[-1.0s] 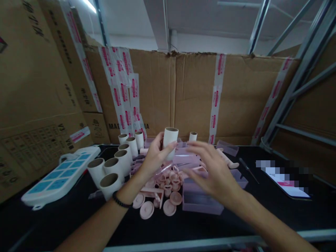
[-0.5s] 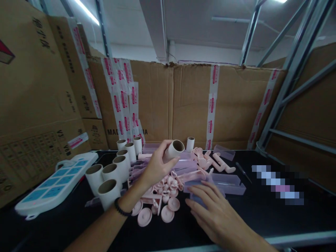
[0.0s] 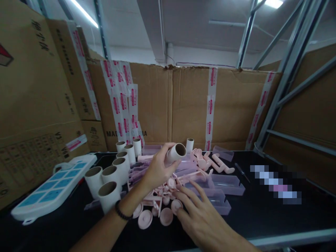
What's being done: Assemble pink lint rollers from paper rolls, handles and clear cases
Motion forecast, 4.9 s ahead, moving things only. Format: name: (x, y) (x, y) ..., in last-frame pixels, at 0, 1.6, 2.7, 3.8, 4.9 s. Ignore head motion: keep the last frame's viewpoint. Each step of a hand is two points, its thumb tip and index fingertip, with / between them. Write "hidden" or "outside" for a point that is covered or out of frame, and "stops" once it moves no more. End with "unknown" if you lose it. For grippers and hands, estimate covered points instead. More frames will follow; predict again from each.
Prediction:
white paper roll: (175, 153) (176, 154) (180, 161) (165, 152) (175, 158)
round pink end cap: (177, 206) hidden (183, 157) hidden hidden
round pink end cap: (166, 217) (166, 217) (166, 217) (186, 235) (180, 164)
left hand: (179, 161)/(179, 149) (180, 162)/(178, 150) (182, 170)/(186, 150) (161, 143)/(159, 146) (174, 149)/(170, 153)

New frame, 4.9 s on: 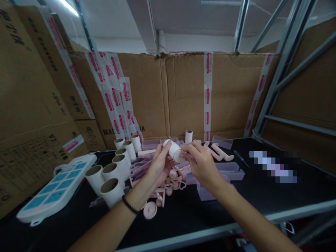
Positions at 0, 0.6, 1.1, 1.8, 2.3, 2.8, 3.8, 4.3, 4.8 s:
white paper roll: (174, 150) (172, 152) (159, 148) (165, 152) (172, 154) (177, 154) (180, 156) (183, 157) (183, 155)
round pink end cap: (180, 156) (172, 163) (162, 161) (170, 165) (177, 168) (181, 168) hidden hidden hidden
pink roller frame: hidden hidden hidden (205, 136) (188, 150) (187, 153) (190, 155) (192, 157) (190, 154)
left hand: (172, 141)/(169, 146) (173, 143)/(173, 144) (157, 141)/(155, 135) (163, 144)/(159, 140) (172, 145)/(167, 140) (176, 146)/(171, 142) (184, 152)/(177, 141) (188, 155)/(183, 141) (189, 155)/(179, 132)
right hand: (185, 152)/(178, 151) (174, 164)/(176, 164) (211, 142)/(216, 145) (203, 126)/(204, 129) (180, 140)/(177, 139) (182, 142)/(177, 140) (183, 138)/(179, 145) (188, 139)/(185, 147) (188, 136)/(183, 144)

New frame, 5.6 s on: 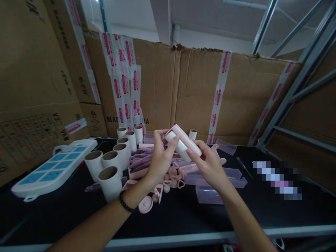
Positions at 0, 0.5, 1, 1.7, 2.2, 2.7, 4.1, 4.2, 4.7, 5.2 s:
white paper roll: (180, 147) (170, 140) (155, 148) (155, 146) (155, 145) (164, 149) (194, 167) (192, 170) (179, 156) (159, 166)
pink roller frame: (186, 140) (175, 132) (161, 139) (152, 139) (164, 140) (175, 147) (195, 157) (192, 159) (179, 149) (165, 161)
translucent pink handle: hidden hidden hidden hidden (197, 129) (197, 147) (198, 134) (192, 136) (165, 126) (156, 125)
left hand: (178, 137)/(169, 134) (166, 130)/(164, 132) (154, 124)/(158, 131) (145, 123)/(154, 125) (158, 124)/(156, 125) (173, 131)/(166, 130) (194, 151)/(193, 147) (195, 153)/(194, 150) (173, 138)/(173, 136) (164, 124)/(165, 130)
right hand: (188, 149)/(186, 145) (203, 144)/(201, 146) (173, 160)/(171, 157) (161, 162)/(158, 157) (196, 135)/(195, 127) (201, 154)/(197, 145) (199, 137)/(204, 131) (193, 139)/(199, 133) (198, 141)/(198, 141) (175, 174)/(176, 175)

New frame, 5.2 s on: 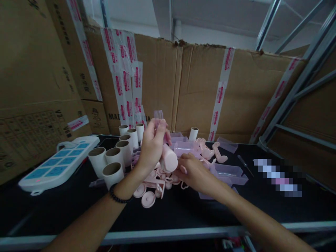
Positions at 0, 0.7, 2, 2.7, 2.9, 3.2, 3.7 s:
white paper roll: (162, 162) (166, 179) (187, 171) (219, 183) (220, 183) (219, 187) (216, 195)
pink roller frame: (168, 157) (169, 176) (192, 160) (219, 175) (219, 175) (218, 179) (214, 186)
translucent pink handle: (159, 121) (185, 143) (184, 138) (229, 160) (231, 160) (230, 164) (224, 172)
pink heart-loop handle cap: hidden (199, 136) (186, 122) (237, 144) (239, 143) (238, 147) (232, 157)
left hand: (167, 120)/(167, 127) (194, 147)/(186, 153) (190, 139)/(184, 138) (190, 138)/(188, 132) (190, 138)/(188, 133) (210, 177)/(207, 161) (207, 201)/(215, 175)
right hand: (176, 170)/(178, 171) (199, 135)/(206, 136) (185, 162)/(184, 157) (221, 175)/(216, 170) (221, 176)/(217, 173) (220, 179)/(215, 176) (216, 186)/(213, 182)

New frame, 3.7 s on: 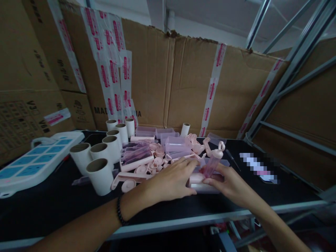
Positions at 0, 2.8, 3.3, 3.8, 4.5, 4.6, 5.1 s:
white paper roll: (204, 188) (239, 142) stops
pink roller frame: (202, 179) (240, 138) stops
translucent pink handle: (212, 165) (244, 130) stops
pink heart-loop handle cap: (219, 151) (249, 122) stops
clear purple case: (206, 190) (239, 143) stops
white paper roll: (185, 130) (184, 126) (162, 126) (157, 124) (168, 131) (172, 138) (176, 142)
round pink end cap: hidden hidden hidden hidden (192, 133) (195, 128) (183, 135)
left hand: (195, 194)/(203, 169) (173, 136)/(174, 129) (171, 130)/(164, 122) (167, 128)/(159, 124) (174, 138)/(170, 129) (179, 144)/(175, 132) (184, 150)/(179, 126)
right hand: (204, 179)/(202, 176) (185, 119)/(185, 117) (175, 142)/(176, 130) (167, 172)/(167, 167) (197, 129)/(195, 134) (200, 122)/(196, 129) (184, 128)/(180, 129)

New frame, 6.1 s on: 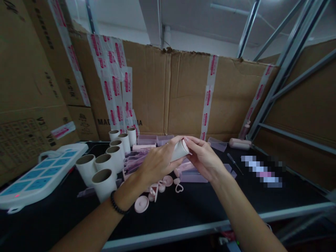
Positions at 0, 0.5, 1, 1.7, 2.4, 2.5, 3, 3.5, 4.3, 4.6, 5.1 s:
white paper roll: (179, 150) (173, 145) (176, 148) (166, 140) (153, 138) (154, 138) (154, 136) (156, 136) (169, 141) (170, 142) (173, 142)
round pink end cap: (185, 146) (178, 140) hidden hidden hidden hidden hidden hidden hidden hidden hidden
round pink end cap: (167, 181) (167, 181) (167, 181) (167, 181) (167, 181) (167, 181) (170, 178) (177, 159) (187, 148) stops
left hand: (183, 158)/(182, 138) (178, 150)/(172, 138) (176, 153)/(173, 147) (174, 142)/(170, 129) (150, 131)/(143, 132) (152, 131)/(144, 132) (153, 131)/(144, 133) (152, 131)/(147, 134) (169, 137)/(158, 134) (169, 137)/(160, 135) (172, 139)/(162, 135)
right hand: (184, 138)/(181, 140) (177, 148)/(176, 135) (179, 154)/(181, 139) (183, 149)/(182, 139) (168, 188)/(170, 175) (167, 188)/(170, 176) (171, 184)/(169, 175) (178, 165)/(178, 158) (185, 152)/(189, 144) (183, 153)/(189, 143) (184, 155)/(189, 142)

